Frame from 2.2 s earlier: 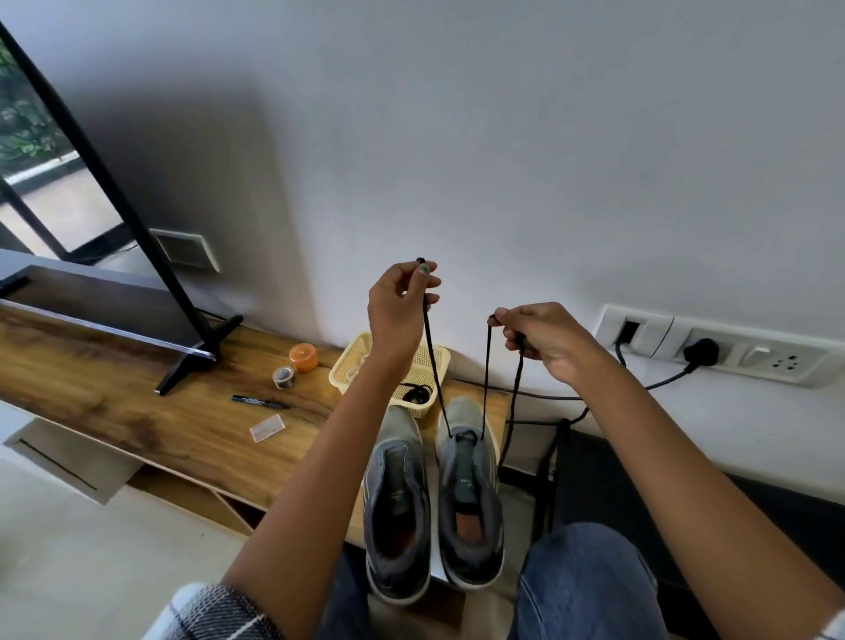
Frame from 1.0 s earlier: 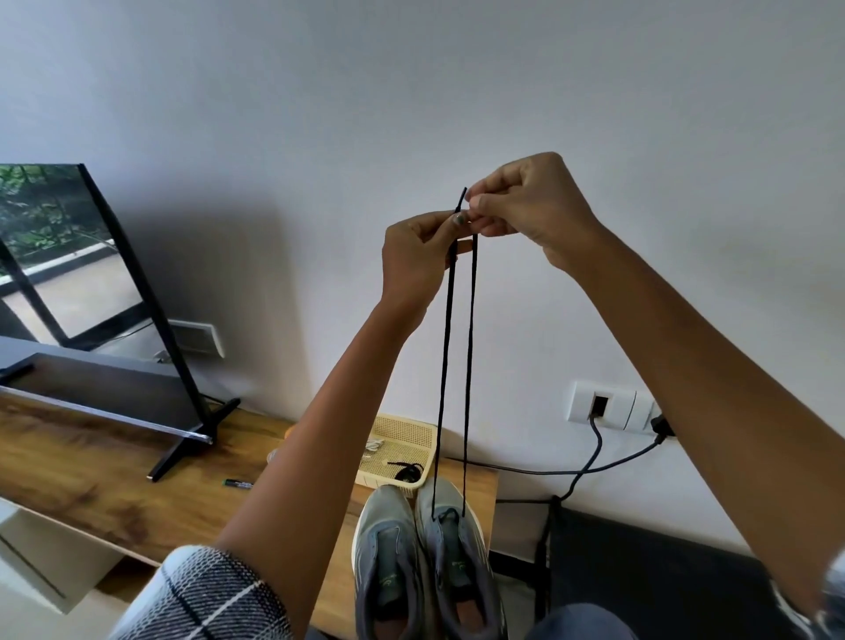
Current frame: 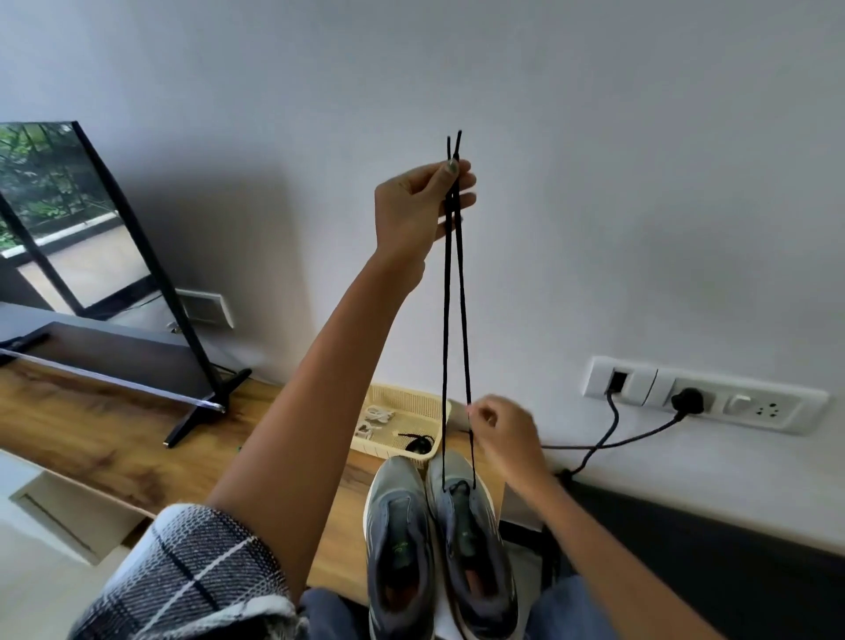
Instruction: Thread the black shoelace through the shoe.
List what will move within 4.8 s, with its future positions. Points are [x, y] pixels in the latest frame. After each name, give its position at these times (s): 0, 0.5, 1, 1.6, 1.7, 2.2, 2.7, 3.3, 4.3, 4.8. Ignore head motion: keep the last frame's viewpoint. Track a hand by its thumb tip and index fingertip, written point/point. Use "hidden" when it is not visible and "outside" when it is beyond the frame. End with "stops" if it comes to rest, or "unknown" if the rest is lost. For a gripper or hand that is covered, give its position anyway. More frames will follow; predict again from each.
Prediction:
black shoelace: [456, 323] [445, 303] [454, 296] [458, 305] [460, 304] [460, 314] [468, 313] [466, 309] [458, 298] [457, 287]
left hand: [453, 169]/[466, 172] [433, 155]/[446, 158] [450, 128]/[461, 138] [457, 138]/[468, 142] [460, 134]/[472, 135] [465, 129]/[480, 131] [477, 124]/[488, 128] [474, 121]/[489, 129] [461, 121]/[473, 125] [452, 122]/[463, 123]
right hand: [471, 410]/[466, 424] [441, 509]/[443, 485] [443, 516]/[446, 489] [483, 299]/[470, 312] [534, 180]/[518, 187] [480, 115]/[476, 112] [484, 97]/[481, 103] [483, 100]/[481, 106] [447, 512]/[450, 495] [436, 524]/[448, 491]

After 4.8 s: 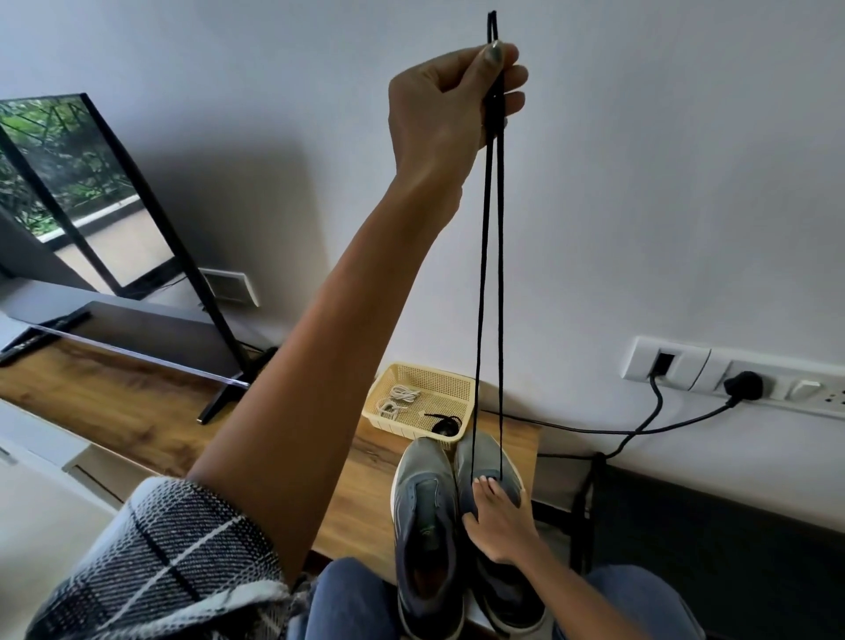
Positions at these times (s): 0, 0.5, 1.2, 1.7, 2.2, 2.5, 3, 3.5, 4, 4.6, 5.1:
black shoelace: [491, 264] [486, 271] [502, 304] [527, 480] [497, 523] [500, 519] [491, 507] [474, 479] [485, 478] [483, 472] [453, 475]
left hand: [488, 67]/[502, 68] [483, 73]/[493, 78] [512, 107]/[525, 110] [433, 298]/[450, 297] [417, 487]/[409, 470] [496, 542]/[483, 516] [468, 504]/[468, 507] [404, 515]/[398, 506] [490, 511]/[480, 481] [483, 510]/[484, 500] [482, 505]/[478, 486]
right hand: [465, 508]/[477, 474] [467, 507]/[480, 474] [507, 245]/[516, 229] [542, 333]/[531, 329] [554, 461]/[543, 464] [526, 507]/[521, 513] [523, 563]/[518, 570] [522, 551]/[520, 559] [628, 406]/[612, 393] [687, 367]/[677, 359] [504, 462]/[493, 463]

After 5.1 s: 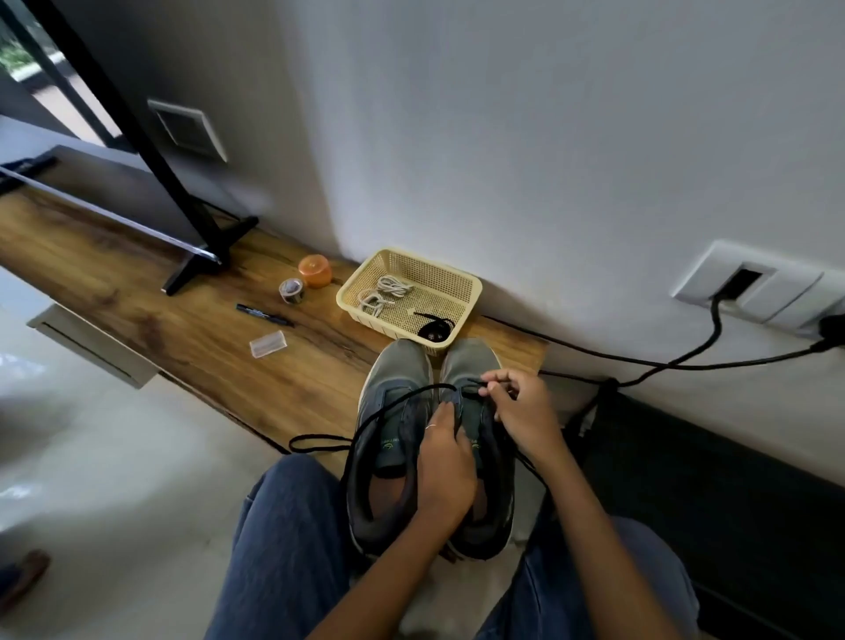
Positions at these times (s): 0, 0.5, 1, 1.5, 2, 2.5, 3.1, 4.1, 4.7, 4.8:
left hand: [457, 426]/[458, 403] [456, 421]/[448, 393] [457, 423]/[453, 395] [454, 422]/[451, 396] [449, 420]/[449, 396] [447, 421]/[451, 398] [450, 424]/[454, 401] [440, 419]/[449, 399] [428, 427]/[441, 412] [429, 426]/[442, 410]
right hand: [493, 381]/[480, 381] [479, 399]/[476, 399] [472, 401]/[470, 402] [470, 402]/[467, 402] [464, 403]/[463, 404] [466, 403]/[464, 405] [469, 400]/[467, 404] [464, 404]/[463, 404] [458, 407]/[459, 410] [458, 409]/[459, 411]

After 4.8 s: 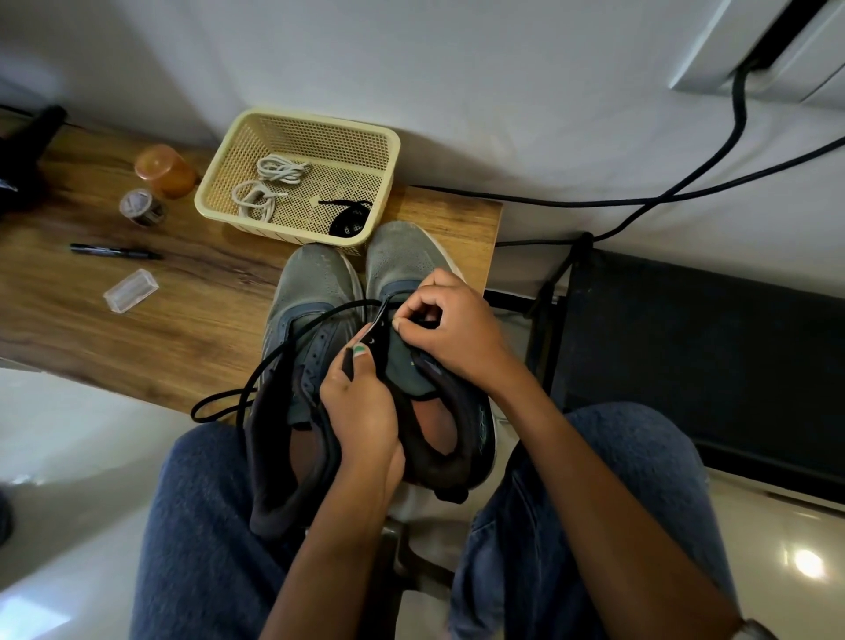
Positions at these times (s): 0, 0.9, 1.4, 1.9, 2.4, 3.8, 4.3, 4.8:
black shoelace: [357, 305] [358, 301] [356, 300] [359, 299] [387, 309] [398, 313] [381, 308] [375, 309]
left hand: [360, 351]/[374, 327] [400, 358]/[387, 310] [394, 346]/[375, 309] [378, 309]/[385, 307] [367, 303]/[375, 304] [381, 309]/[387, 298] [336, 295]/[332, 291] [360, 311]/[360, 280]
right hand: [396, 320]/[397, 322] [405, 316]/[405, 315] [401, 312]/[395, 310] [404, 308]/[422, 292] [391, 381]/[425, 332] [397, 402]/[429, 330] [397, 382]/[430, 328] [398, 384]/[430, 328]

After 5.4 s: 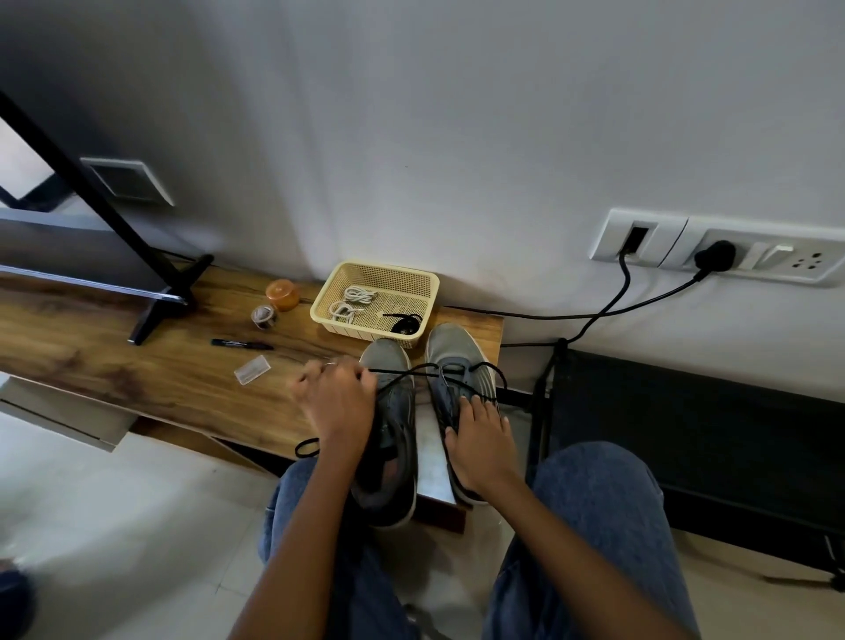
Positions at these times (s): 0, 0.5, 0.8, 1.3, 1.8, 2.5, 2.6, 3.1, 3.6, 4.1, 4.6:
black shoelace: [407, 372] [432, 372] [434, 371] [400, 376] [434, 371] [415, 375] [411, 375] [407, 376] [385, 363] [366, 336] [365, 342]
left hand: [360, 369]/[360, 376] [428, 372]/[425, 365] [422, 365]/[416, 371] [342, 380]/[335, 384] [431, 371]/[425, 370] [401, 365]/[396, 373] [394, 363]/[393, 360] [391, 358]/[382, 385] [303, 293]/[316, 320] [153, 164]/[197, 193] [145, 119]/[173, 152]

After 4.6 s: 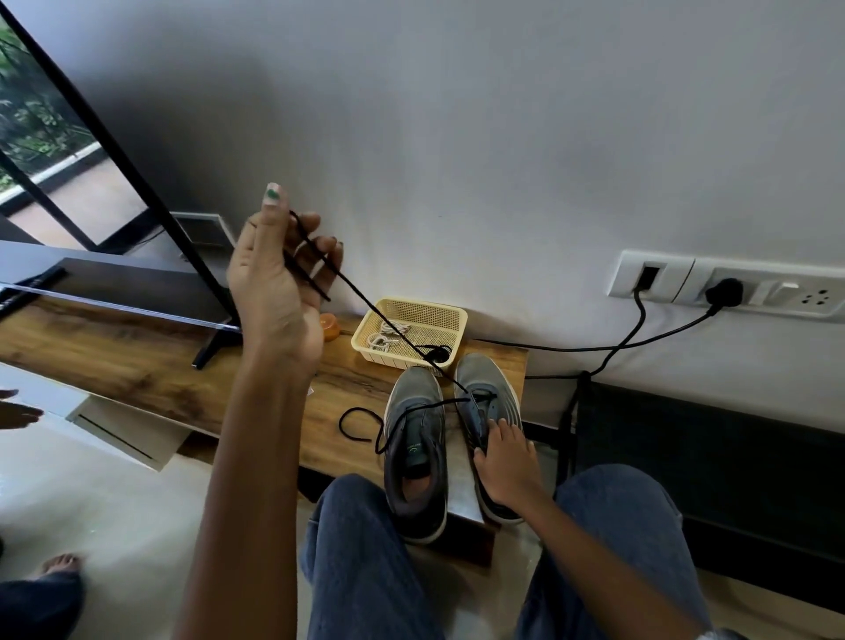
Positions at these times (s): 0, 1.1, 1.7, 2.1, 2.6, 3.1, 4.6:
black shoelace: [416, 351] [431, 402] [464, 407] [437, 401] [422, 406] [423, 407] [429, 406]
left hand: [279, 193]/[293, 213] [436, 321]/[432, 302] [466, 420]/[471, 399] [487, 437]/[494, 435] [477, 398]/[479, 408] [488, 397]/[489, 405] [487, 398]/[488, 402]
right hand: [476, 444]/[492, 414] [465, 399]/[477, 394] [484, 399]/[477, 392] [503, 425]/[498, 436] [481, 413]/[501, 416] [508, 411]/[502, 408] [505, 410]/[499, 408]

